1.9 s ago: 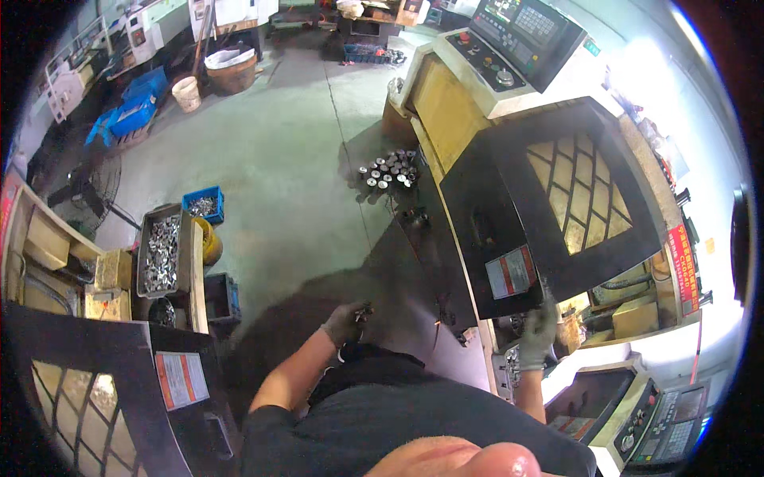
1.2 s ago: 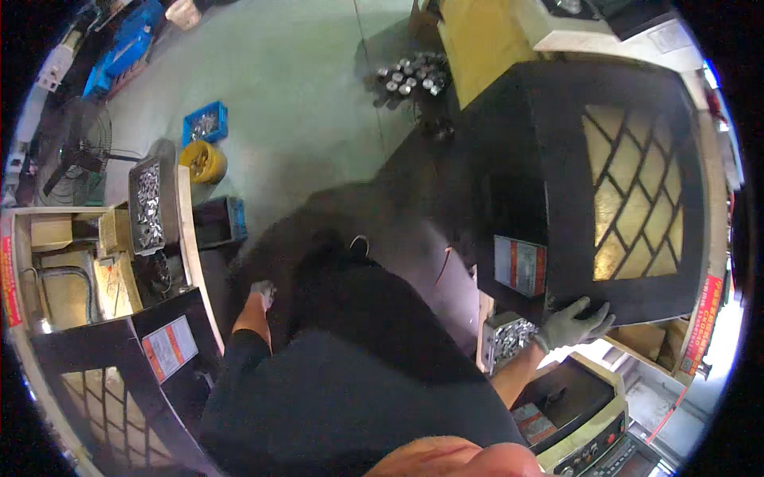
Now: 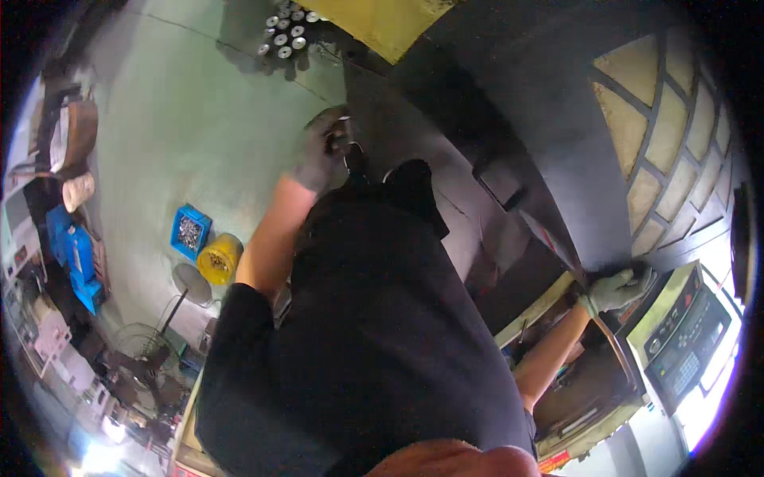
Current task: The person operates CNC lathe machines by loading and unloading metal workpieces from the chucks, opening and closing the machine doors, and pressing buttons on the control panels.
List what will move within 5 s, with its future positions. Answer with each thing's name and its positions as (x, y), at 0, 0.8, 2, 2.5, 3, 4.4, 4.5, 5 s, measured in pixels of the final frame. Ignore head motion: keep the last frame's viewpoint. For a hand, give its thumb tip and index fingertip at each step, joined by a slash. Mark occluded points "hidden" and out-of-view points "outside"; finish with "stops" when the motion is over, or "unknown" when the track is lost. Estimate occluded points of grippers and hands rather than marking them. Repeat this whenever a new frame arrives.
black sliding lathe door with lattice window: (585, 155) (581, 154) (637, 153) (648, 166) stops
small metal workpiece: (340, 134) (368, 139) hidden hidden hidden hidden hidden hidden
left hand: (337, 119)/(347, 109) (373, 144)/(379, 122) (458, 195)/(453, 197) (489, 237)/(485, 235) (495, 260)/(491, 260) unknown
right hand: (636, 271)/(649, 270) (635, 267)/(651, 274) (628, 266)/(648, 277) (576, 297)/(595, 292) (554, 381)/(558, 379) (480, 246)/(481, 244) (486, 253)/(488, 249) (513, 289)/(517, 284)

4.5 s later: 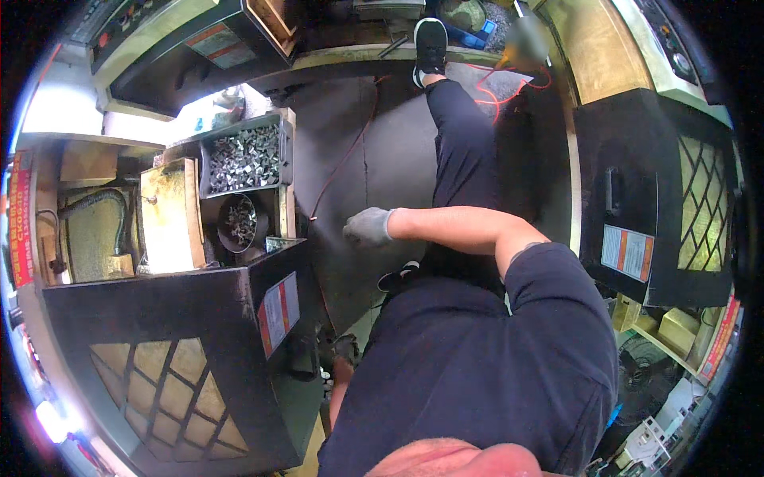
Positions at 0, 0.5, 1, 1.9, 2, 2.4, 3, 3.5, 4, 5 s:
black sliding lathe door with lattice window: (185, 364) (185, 364) (185, 364) (185, 364) (185, 364) (185, 364) (185, 364) (210, 402) (222, 424) (220, 459)
small metal workpiece: hidden hidden hidden hidden hidden hidden hidden hidden (328, 419) (311, 451)
right hand: (359, 243)/(355, 238) (354, 229)/(348, 215) (356, 192)/(347, 178) (335, 189)/(330, 175) (336, 188)/(330, 174) (335, 237)/(329, 227) (310, 267)/(297, 248) (227, 283)/(210, 247) (251, 328)/(224, 301) (294, 401)/(291, 391)

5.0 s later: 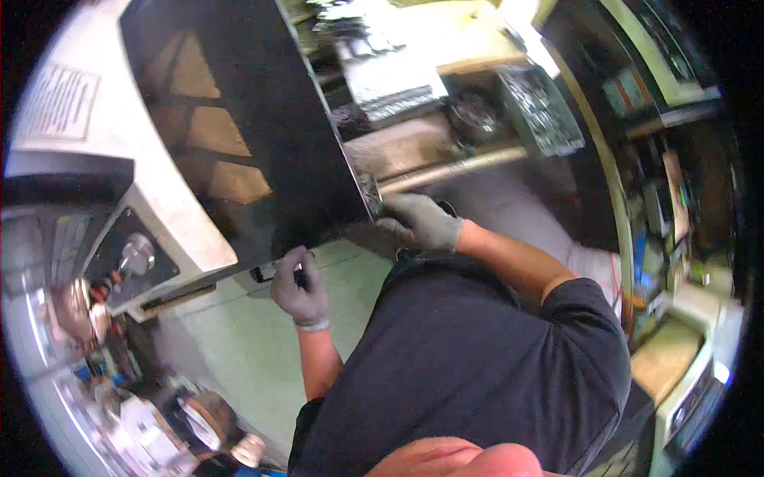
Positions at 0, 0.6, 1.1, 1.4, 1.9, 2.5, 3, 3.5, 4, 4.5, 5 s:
black sliding lathe door with lattice window: (245, 131) (193, 132) stops
small metal workpiece: (300, 272) (293, 241) (266, 257) (262, 260) (295, 224) (320, 142) (278, 52) (269, 53) (266, 58) (272, 52) (279, 46)
small metal workpiece: hidden (273, 45) (274, 58) (298, 56) (384, 108) hidden hidden hidden hidden hidden hidden
left hand: (308, 254)/(302, 248) (280, 237)/(273, 235) (262, 254)/(254, 250) (260, 259)/(250, 257) (292, 219)/(261, 216) (335, 199)/(311, 174) (256, 249)/(249, 243) (263, 250)/(256, 245) (223, 306)/(207, 302) (139, 309)/(129, 299) (130, 295)/(121, 286)
right hand: (382, 225)/(380, 214) (294, 88)/(291, 96) (270, 53)/(272, 55) (294, 50)/(293, 52) (387, 100)/(381, 98) (331, 165)/(318, 148) (279, 50)/(281, 49) (269, 60)/(275, 59) (268, 52)/(282, 54) (262, 56)/(272, 55) (273, 48)/(279, 52)

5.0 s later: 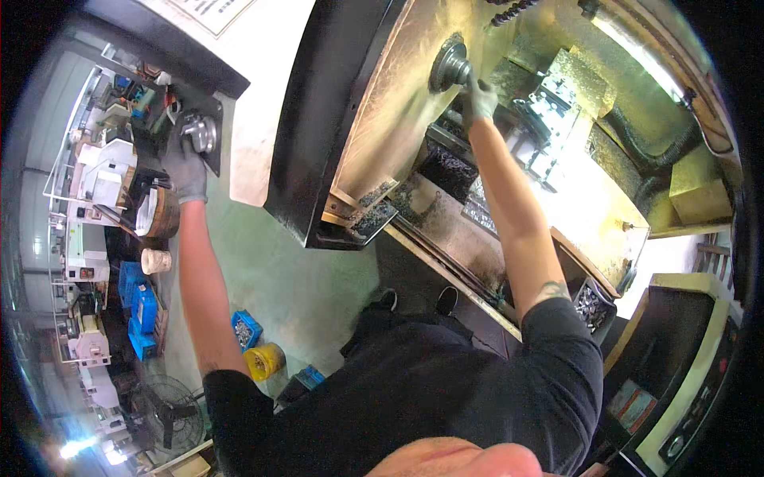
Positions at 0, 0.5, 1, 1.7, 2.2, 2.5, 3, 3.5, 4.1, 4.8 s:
black sliding lathe door with lattice window: (322, 119) (322, 119) (322, 119) (340, 216) (417, 265) (445, 265) (443, 353) outside hidden hidden
small metal workpiece: (469, 79) (447, 82) hidden hidden hidden hidden hidden hidden hidden hidden
small metal workpiece: hidden hidden hidden hidden hidden hidden hidden (459, 462) outside hidden
left hand: (183, 136)/(183, 122) (189, 139)/(185, 122) (291, 212)/(286, 196) (321, 223)/(321, 205) (408, 273)/(416, 249) (441, 283)/(450, 266) (425, 316)/(435, 288) (463, 468)/(462, 468) outside outside
right hand: (468, 71)/(471, 77) (528, 270)/(524, 270) (423, 435)/(425, 427) (399, 414)/(408, 409) (340, 448)/(345, 447) outside outside outside outside outside

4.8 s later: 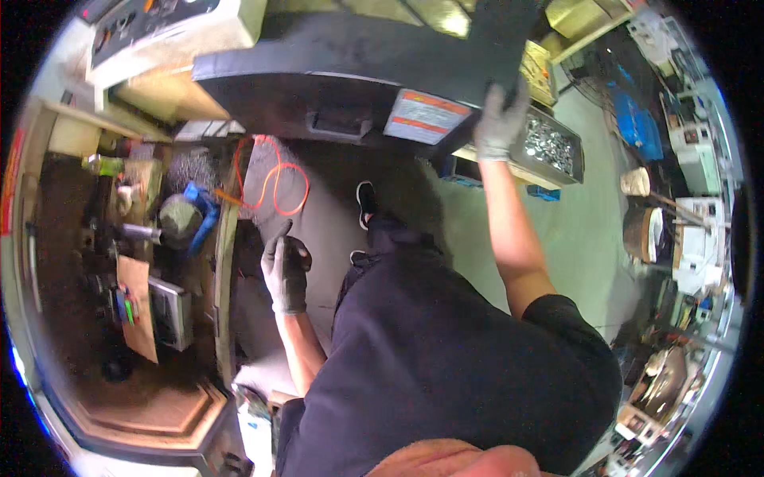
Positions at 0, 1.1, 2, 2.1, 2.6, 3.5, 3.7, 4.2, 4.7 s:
black sliding lathe door with lattice window: (382, 66) outside stops
small metal workpiece: hidden hidden hidden hidden hidden (332, 8) (354, 1) outside outside
left hand: (277, 235)/(288, 221) (311, 52)/(301, 46) (298, 63)/(280, 67) (299, 64)/(280, 67) (301, 61)/(282, 64) (320, 41)/outside (339, 35)/outside (290, 40)/(250, 13) (236, 199)/(217, 189)
right hand: (493, 85)/(520, 76) (379, 2)/(381, 1) outside/(363, 1) outside/(363, 0) outside (361, 27)/(364, 2) (343, 43)/(349, 8) outside outside

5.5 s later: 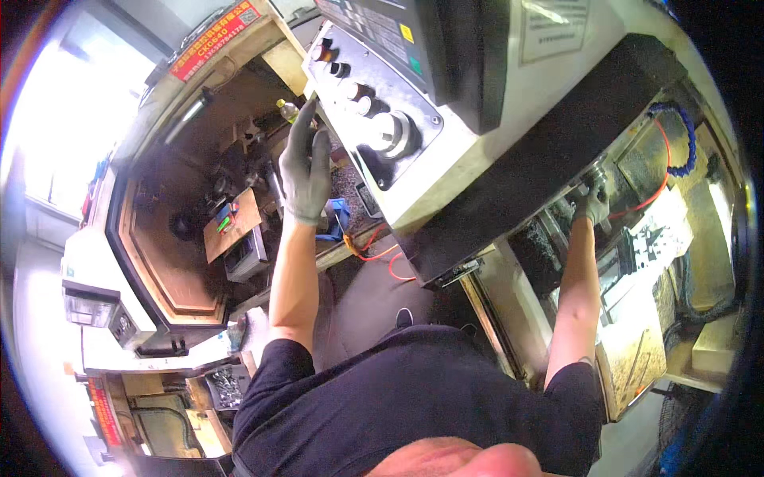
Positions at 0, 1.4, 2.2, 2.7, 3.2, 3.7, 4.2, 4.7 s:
black sliding lathe door with lattice window: (531, 167) (531, 167) (491, 178) (525, 239) (577, 336) (559, 382) (583, 428) (583, 428)
left hand: (320, 131)/(308, 103) (347, 114)/(358, 89) (389, 211)/(397, 197) (423, 280)/(437, 266) (465, 361)/(466, 345) (463, 358)/(469, 339) (460, 461)/(485, 463) (561, 435)/(579, 419)
right hand: (595, 178)/(598, 184) (536, 325)/(538, 319) (404, 454)/(404, 450) (447, 441)/(451, 440) (367, 439)/(366, 438) (371, 445)/(369, 442) (383, 462)/(383, 459) (322, 426)/(322, 419)

